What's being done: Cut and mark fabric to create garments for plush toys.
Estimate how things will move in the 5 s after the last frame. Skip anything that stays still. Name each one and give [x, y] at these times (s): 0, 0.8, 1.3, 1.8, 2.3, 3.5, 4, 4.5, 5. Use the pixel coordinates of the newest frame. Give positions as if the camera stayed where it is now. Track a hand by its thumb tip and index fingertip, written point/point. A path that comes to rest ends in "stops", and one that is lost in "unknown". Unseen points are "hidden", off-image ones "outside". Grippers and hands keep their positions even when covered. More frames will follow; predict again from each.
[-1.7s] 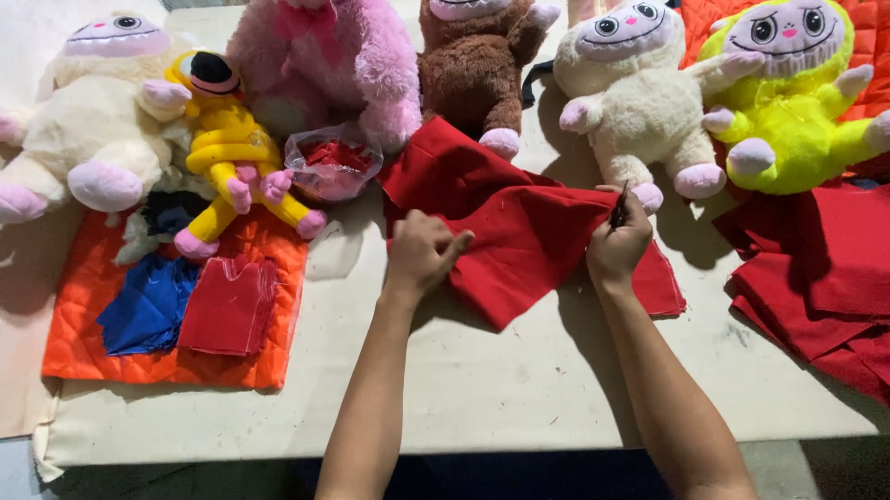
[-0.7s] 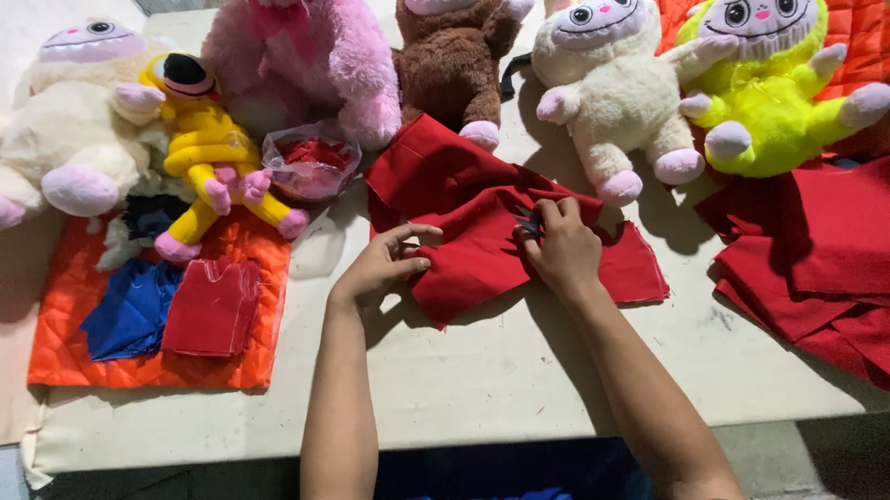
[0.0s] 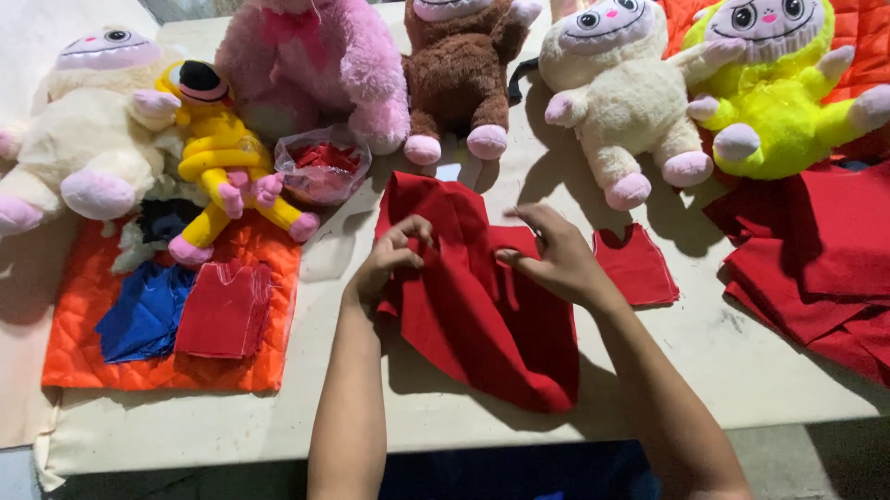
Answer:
large red fabric piece: [480, 306] [454, 339] [483, 363] [498, 357] [512, 350] stops
thread snips: [533, 235] [529, 268] [544, 258] [556, 198] stops
white paper pattern: [459, 172] [459, 172] [459, 172] [459, 172] [446, 178] [448, 229] [463, 222] stops
yellow tailor's chalk: hidden hidden hidden hidden hidden [463, 185] [526, 193] hidden hidden
left hand: [425, 270]/[429, 239] [417, 263]/[418, 226] [451, 241]/[460, 189] [510, 290]/[496, 258] [487, 270]/[473, 263] [480, 267]/[477, 250] [492, 259]/[491, 228] stops
right hand: [500, 256]/[502, 211] [526, 310]/[523, 268] [548, 284]/[561, 268] [506, 202]/[508, 185] [474, 199]/[474, 196] [465, 195]/[466, 182] [523, 196]/[522, 195] stops

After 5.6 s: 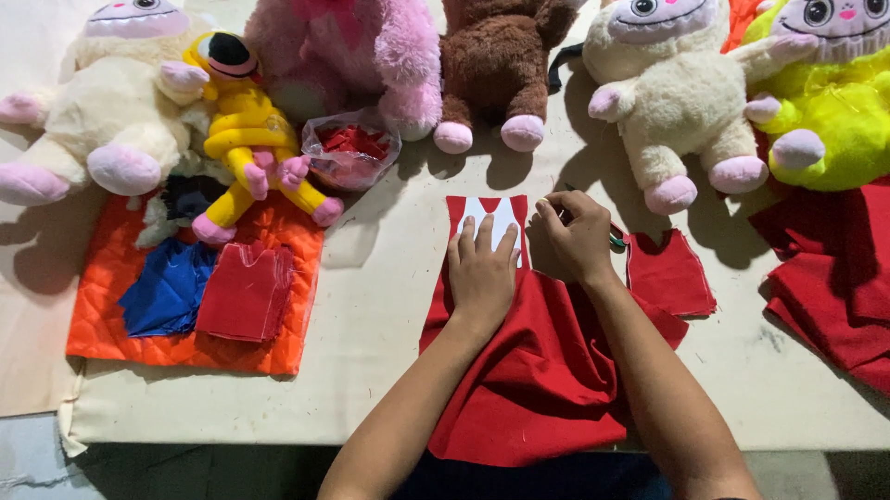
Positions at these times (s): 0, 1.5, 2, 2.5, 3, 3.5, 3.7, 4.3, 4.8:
yellow tailor's chalk: hidden [541, 201] [540, 202] [539, 205] [525, 213] [527, 220] [525, 217] [517, 188] [549, 224]
left hand: [515, 252]/[514, 231] [520, 251]/[516, 229] [521, 251]/[516, 229] [520, 252]/[516, 224] [520, 252]/[516, 221] [520, 254]/[513, 217] [517, 258]/[512, 216] [508, 269]/[506, 240] [521, 255]/[514, 220]
right hand: [540, 203]/[542, 202] [538, 203]/[539, 202] [539, 203]/[540, 200] [542, 203]/[540, 197] [528, 213]/[529, 211] [532, 223]/[533, 225] [527, 221]/[531, 225] [515, 189]/[518, 199] [553, 226]/[549, 231]

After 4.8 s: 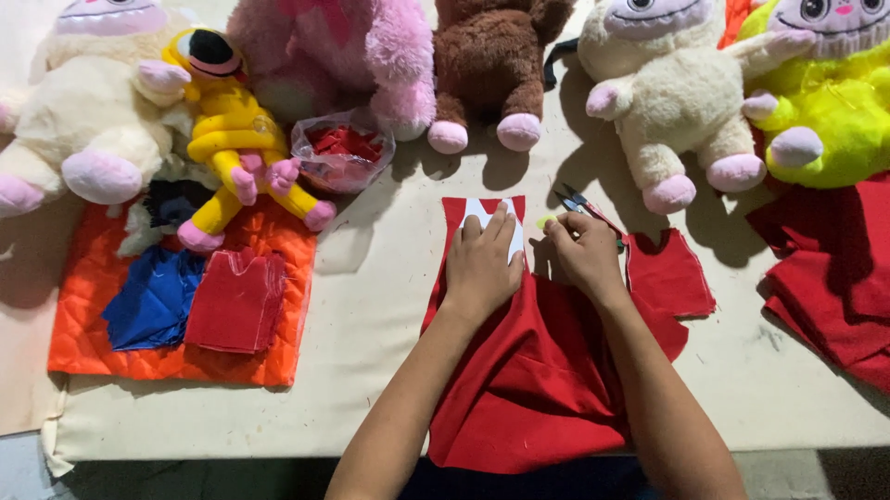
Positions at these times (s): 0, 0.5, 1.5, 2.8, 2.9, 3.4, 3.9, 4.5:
yellow tailor's chalk: [547, 222] [532, 234] hidden hidden [548, 222] [539, 220] [515, 188] [510, 187]
right hand: [551, 224]/[547, 229] [538, 229]/[537, 240] [535, 236]/[535, 247] [536, 247]/[533, 258] [555, 225]/[547, 232] [546, 225]/[544, 223] [522, 191]/[519, 177] [520, 188]/[510, 175]

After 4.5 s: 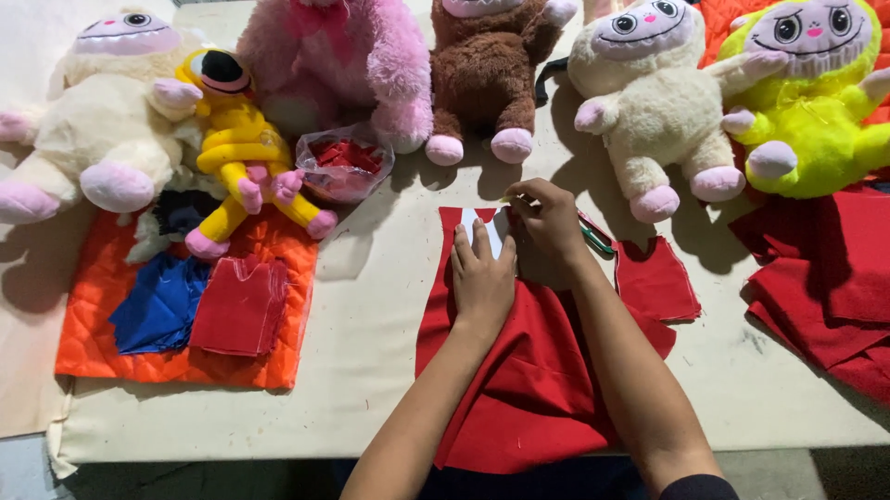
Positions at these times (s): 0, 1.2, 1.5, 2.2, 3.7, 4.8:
white paper pattern: [484, 233] [487, 234] [490, 233] [490, 234] [496, 231] [504, 242]
yellow tailor's chalk: [506, 200] [497, 213] [495, 216] hidden [502, 180] [523, 265]
left hand: [511, 258]/[508, 242] [502, 273]/[487, 270] [504, 273]/[486, 258] [521, 262]/[517, 235] [489, 266]/[479, 226] [504, 261]/[510, 235]
right hand: [516, 202]/[506, 189] [511, 212]/[518, 220] [507, 219]/[505, 220] [509, 209]/[510, 217] [504, 179]/[505, 180] [531, 265]/[529, 272]

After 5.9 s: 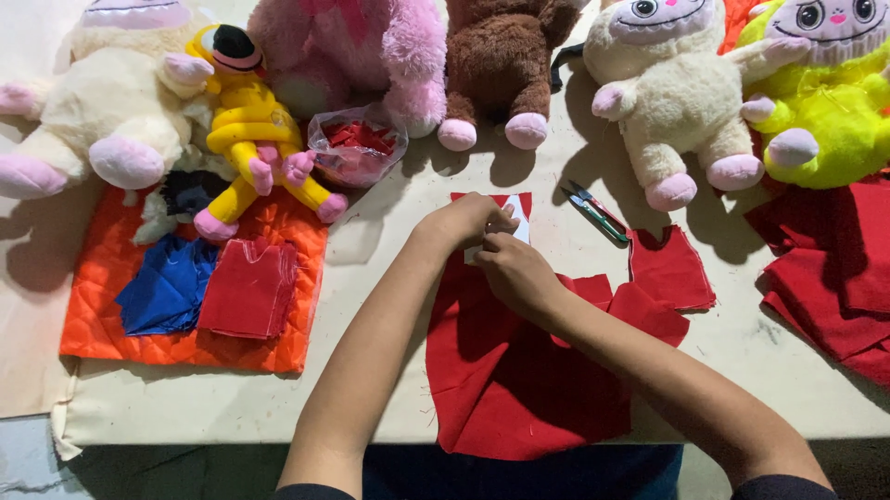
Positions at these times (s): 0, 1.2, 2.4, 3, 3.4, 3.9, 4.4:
white paper pattern: [508, 225] [503, 230] [493, 218] [487, 206] stops
left hand: [494, 235]/[518, 225] [493, 254]/[504, 234] [512, 246]/[506, 238] [516, 261]/[512, 260] [516, 264]/[511, 260] stops
right hand: [478, 256]/[479, 266] [534, 261]/[524, 262] [553, 190]/[548, 186] [456, 251]/[456, 254] stops

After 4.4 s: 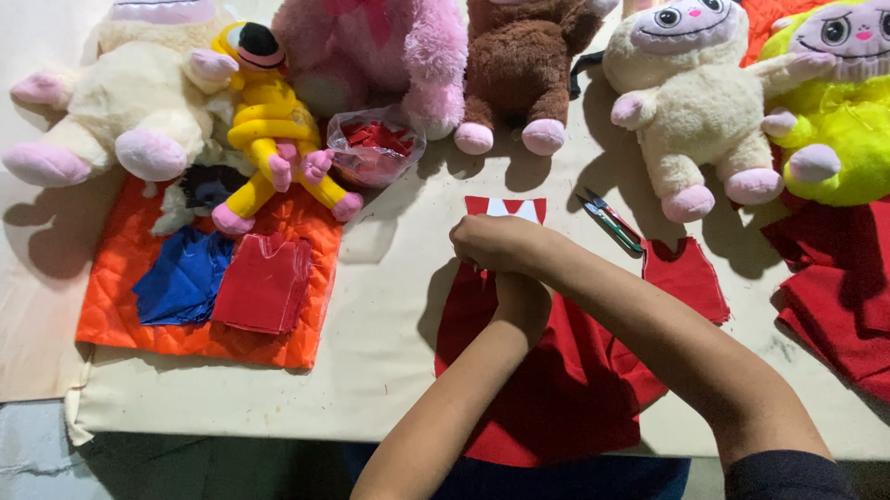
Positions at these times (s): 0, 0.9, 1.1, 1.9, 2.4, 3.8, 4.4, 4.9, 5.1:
thread snips: [612, 222] [612, 222] [612, 222] [612, 222] [612, 222] [612, 222] [607, 214] [598, 206] [591, 206]
white paper pattern: [510, 211] [490, 248] [491, 246] [501, 240] [503, 240] [416, 229] stops
yellow tailor's chalk: hidden hidden hidden hidden hidden [528, 226] [417, 218] stops
left hand: [537, 279]/[528, 270] [535, 277]/[524, 262] [534, 280]/[522, 259] [531, 273]/[522, 240] [525, 268]/[522, 236] [527, 229]/[527, 218] [473, 228]/[469, 206] [492, 233]/[481, 218] [497, 236]/[493, 229]
right hand: [475, 262]/[480, 265] [482, 221]/[487, 223] [488, 208]/[492, 213] [497, 199]/[494, 210] [496, 196]/[494, 201] [531, 234]/[535, 220] [606, 228]/[615, 211] [595, 218]/[597, 205] [585, 219]/[589, 205]

